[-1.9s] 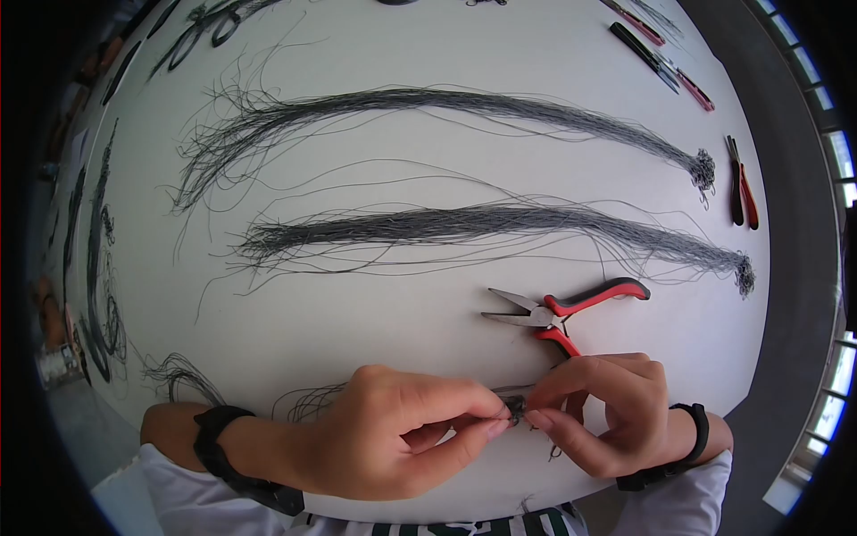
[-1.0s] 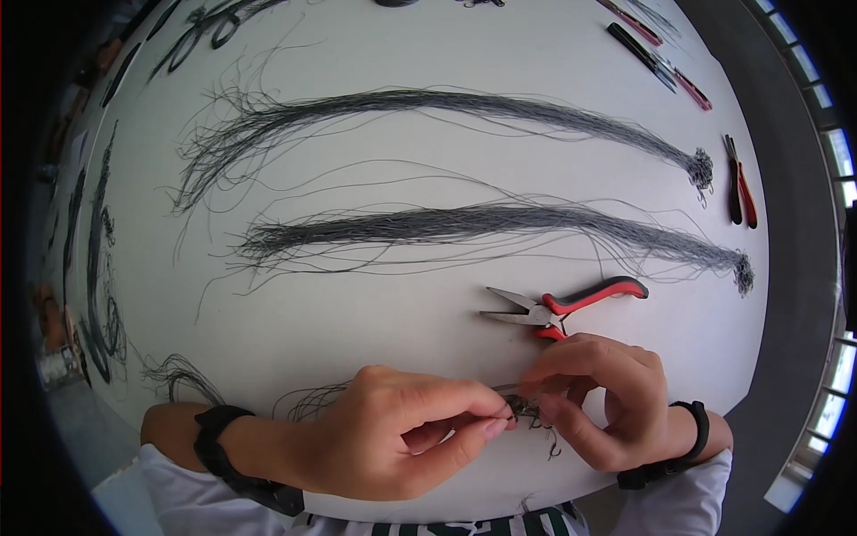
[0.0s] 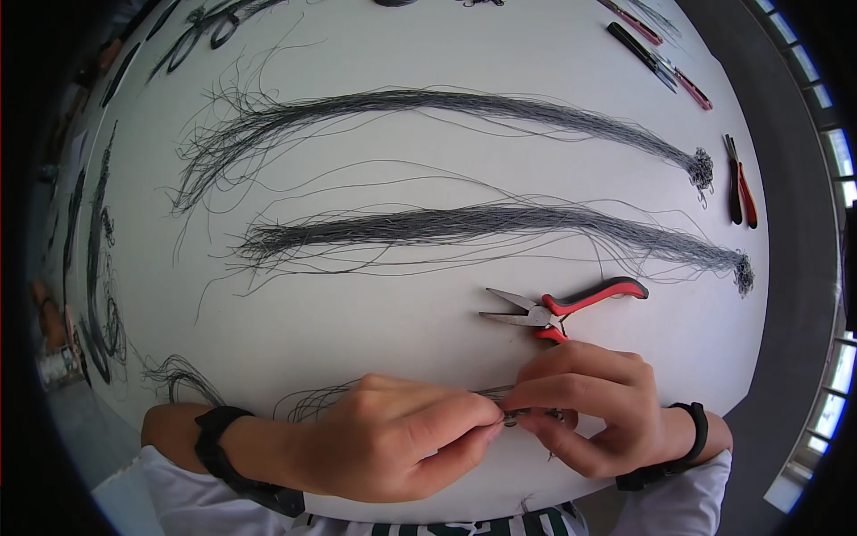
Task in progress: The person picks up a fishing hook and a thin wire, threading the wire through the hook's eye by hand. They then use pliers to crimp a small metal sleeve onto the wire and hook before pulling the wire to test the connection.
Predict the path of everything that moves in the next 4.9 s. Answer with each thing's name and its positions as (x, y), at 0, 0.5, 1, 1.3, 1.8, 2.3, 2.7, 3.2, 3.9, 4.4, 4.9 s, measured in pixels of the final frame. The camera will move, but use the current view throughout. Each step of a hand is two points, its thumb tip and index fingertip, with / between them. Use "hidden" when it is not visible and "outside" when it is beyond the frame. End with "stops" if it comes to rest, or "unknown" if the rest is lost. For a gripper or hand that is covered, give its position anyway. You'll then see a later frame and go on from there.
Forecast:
right hand: (533, 412)/(515, 402) (523, 414)/(519, 403) (520, 416)/(523, 404) (516, 418)/(523, 401) (523, 411)/(525, 393) stops

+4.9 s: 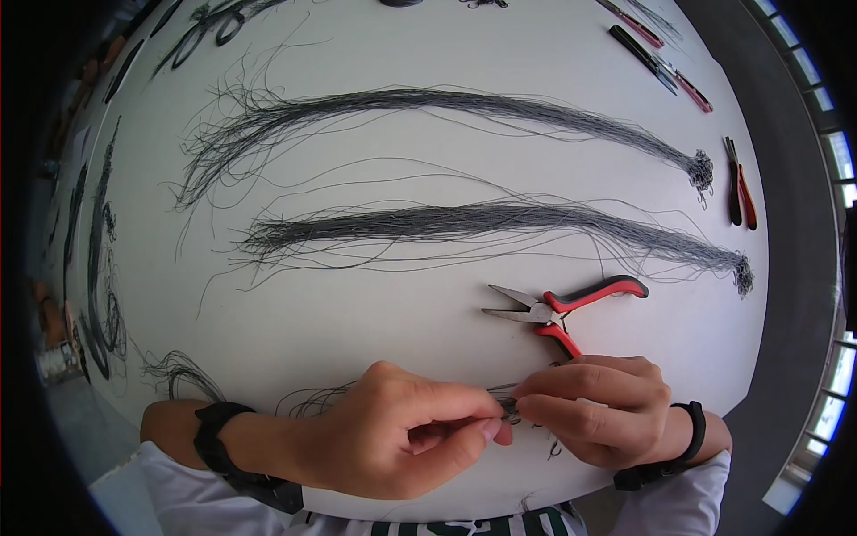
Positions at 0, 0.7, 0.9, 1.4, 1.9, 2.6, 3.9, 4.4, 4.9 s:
red and black flat-nose pliers: (552, 312) (552, 312) (552, 312) (560, 309) (585, 342) (546, 366) (561, 369) (551, 365) (556, 360)
fishing hook on thin wire: (510, 411) (511, 402) (495, 376) (478, 341) (474, 338) (487, 348) (502, 346) (498, 339) (505, 343)
left hand: (476, 427)/(496, 438) (482, 415)/(500, 420) (457, 395)/(477, 402) (450, 365)/(479, 380) (449, 370)/(485, 378) (464, 382)/(476, 381) (463, 372)/(480, 371) (466, 375)/(483, 372) (467, 370)/(475, 370)
right hand: (543, 404)/(525, 408) (539, 410)/(545, 402) (557, 368)/(583, 324) (571, 348)/(587, 327) (564, 374)/(598, 359) (527, 391)/(565, 359) (541, 387)/(549, 351) (535, 384)/(543, 350) (540, 382)/(552, 351)

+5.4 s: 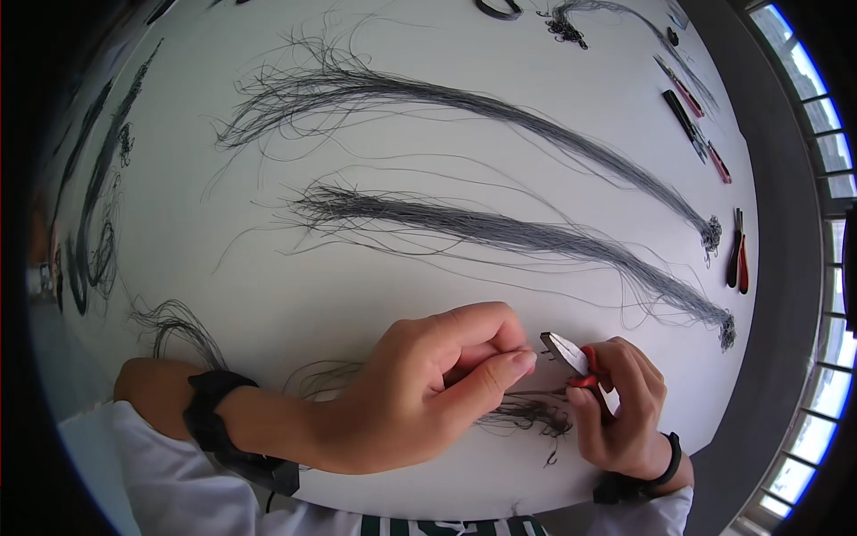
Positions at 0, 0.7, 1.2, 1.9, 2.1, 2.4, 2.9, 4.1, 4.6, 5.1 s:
red and black flat-nose pliers: (584, 367) (578, 377) (577, 368) (582, 370) (580, 371) (581, 363) (580, 370) (593, 360) (587, 345) (572, 347)
fishing hook on thin wire: (546, 352) (534, 361) (534, 346) (539, 355) (537, 355) (540, 349) (537, 345) (555, 344) (554, 350) (559, 403)
left hand: (518, 368)/(518, 374) (515, 380)/(525, 376) (518, 369)/(524, 367) (521, 370)/(524, 368) (520, 376)/(524, 371) (516, 366)/(519, 361) (516, 363)/(519, 358) (521, 369)/(509, 376) (524, 375)/(525, 382) (530, 421)/(535, 423)
right hand: (563, 390)/(584, 359) (555, 393)/(585, 358) (554, 393)/(585, 352) (562, 390)/(588, 358) (560, 389)/(588, 357) (562, 387)/(589, 348) (559, 393)/(586, 363) (574, 381)/(596, 354) (593, 370)/(611, 321) (587, 401)/(600, 385)

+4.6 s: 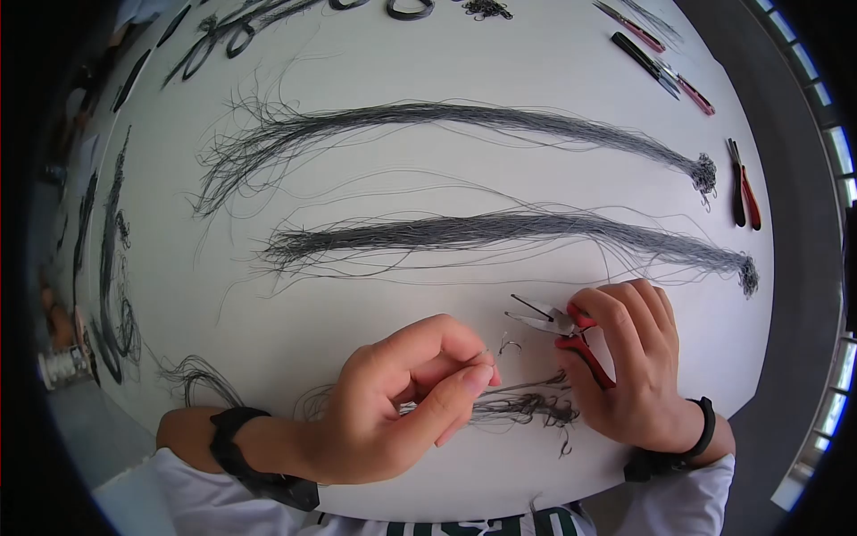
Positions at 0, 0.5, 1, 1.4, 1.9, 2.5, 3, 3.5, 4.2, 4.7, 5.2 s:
red and black flat-nose pliers: (568, 328) (551, 333) stops
fishing hook on thin wire: (508, 346) (527, 400) (531, 419) (527, 418) (527, 431) (544, 446) (536, 455) (532, 451) (538, 439) (530, 445) (530, 449)
left hand: (476, 377)/(482, 382) (493, 421)/(502, 423) (490, 424)/(502, 410) (504, 419)/(512, 411) (498, 418)/(512, 431) (512, 435)/(532, 434) (508, 435)/(521, 446) (497, 434)/(520, 447) (504, 436)/(518, 435) (500, 437)/(514, 437) (500, 441)/(515, 444)
right hand: (582, 354)/(584, 300) (568, 392)/(570, 375) (557, 419)/(550, 419) (547, 420)/(553, 418) (548, 438)/(540, 445) (566, 450)/(551, 475) (553, 453)/(541, 475) (545, 454)/(552, 451) (554, 445)/(555, 445) (549, 439)/(560, 439) (554, 445)/(559, 441)

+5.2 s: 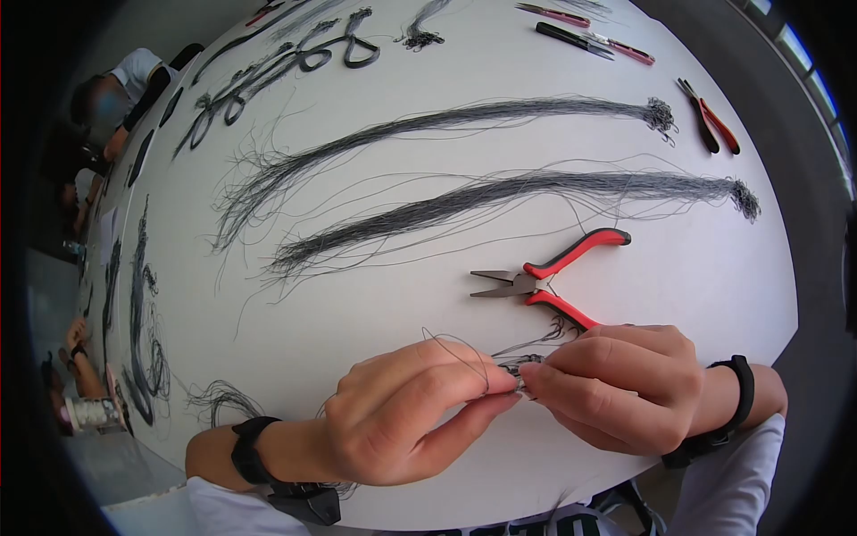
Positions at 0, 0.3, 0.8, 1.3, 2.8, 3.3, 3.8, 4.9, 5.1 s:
fishing hook on thin wire: (522, 390) (521, 393) (521, 409) (528, 403) (517, 394) (520, 398) (521, 394) (517, 384) (517, 382)
left hand: (491, 389)/(495, 376) (486, 388)/(495, 386) (478, 396)/(504, 402) (500, 406)/(501, 386) (484, 388)/(486, 391) (490, 406)/(494, 393) (493, 397)/(496, 388) (481, 389)/(486, 380) (484, 390)/(489, 382)
right hand: (555, 389)/(551, 373) (537, 381)/(542, 383) (545, 414)/(537, 410) (546, 398)/(542, 396) (549, 389)/(538, 387) (546, 396)/(540, 391) (539, 388)/(531, 409) (542, 384)/(535, 371) (543, 379)/(534, 371)

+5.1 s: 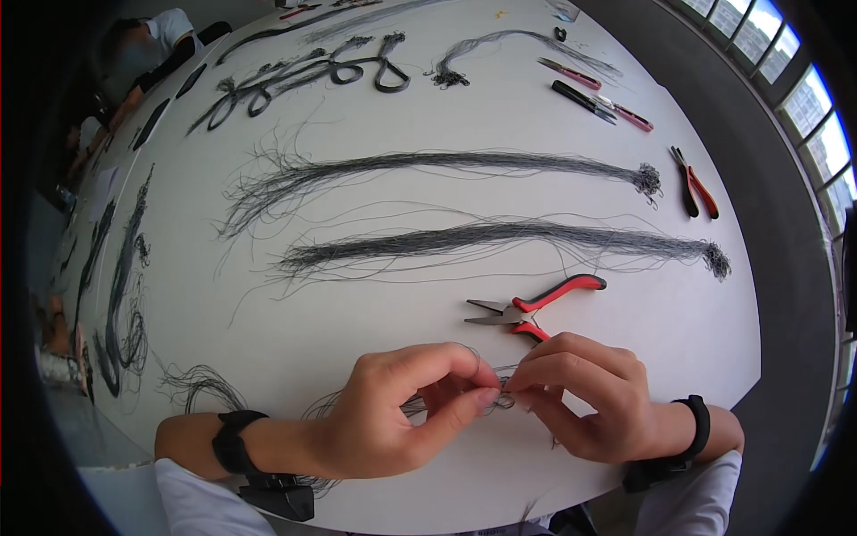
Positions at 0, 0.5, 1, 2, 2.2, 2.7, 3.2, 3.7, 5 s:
fishing hook on thin wire: (505, 391) (504, 377) (503, 382) (500, 375) (503, 376) (503, 375) (495, 359) (509, 248) hidden
left hand: (476, 397)/(480, 391) (468, 387)/(472, 381) (480, 396)/(474, 390) (481, 393)/(481, 378) (486, 396)/(488, 378) (485, 391)/(491, 376) (480, 375)/(489, 361) (373, 232)/(395, 240) (443, 106)/(504, 164)
right hand: (526, 392)/(523, 381) (528, 383)/(520, 370) (518, 385)/(509, 375) (520, 378)/(504, 365) (520, 379)/(510, 371) (521, 389)/(518, 375) (525, 367)/(514, 356) (633, 243)/(623, 244) (508, 407)/(502, 392)

